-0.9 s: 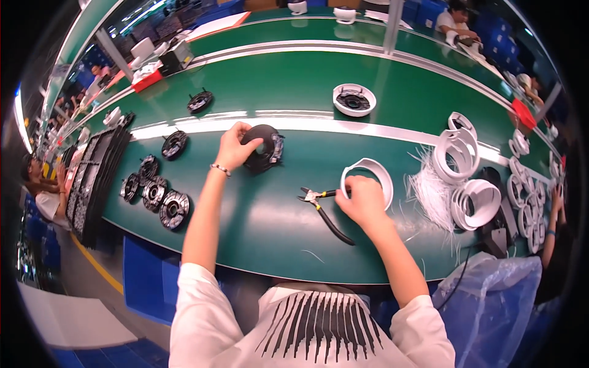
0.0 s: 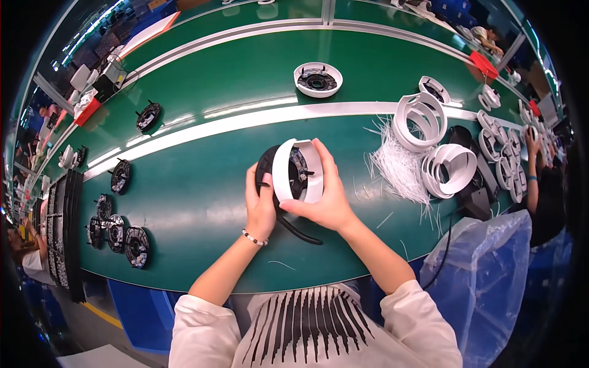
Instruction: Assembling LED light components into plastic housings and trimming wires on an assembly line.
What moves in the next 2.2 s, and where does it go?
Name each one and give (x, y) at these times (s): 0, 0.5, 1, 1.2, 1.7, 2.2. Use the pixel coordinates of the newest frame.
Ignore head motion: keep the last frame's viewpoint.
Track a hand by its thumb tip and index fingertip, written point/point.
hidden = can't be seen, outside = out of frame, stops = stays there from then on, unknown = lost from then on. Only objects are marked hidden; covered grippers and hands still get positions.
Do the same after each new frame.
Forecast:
black round LED component: (282, 175) (286, 187) (286, 195) (283, 195) (280, 200) (283, 192)
white plastic ring housing: (299, 172) (294, 183) (286, 194) (283, 195) (279, 200) (284, 189)
left hand: (267, 173)/(267, 159) (252, 171)/(285, 161) (257, 168)/(292, 162) (242, 166)/(293, 163) (237, 163)/(293, 166) (264, 191)/(285, 162)
right hand: (284, 207)/(318, 144) (281, 223)/(320, 144) (282, 234)/(295, 159) (280, 236)/(293, 157) (280, 242)/(285, 161) (282, 228)/(298, 147)

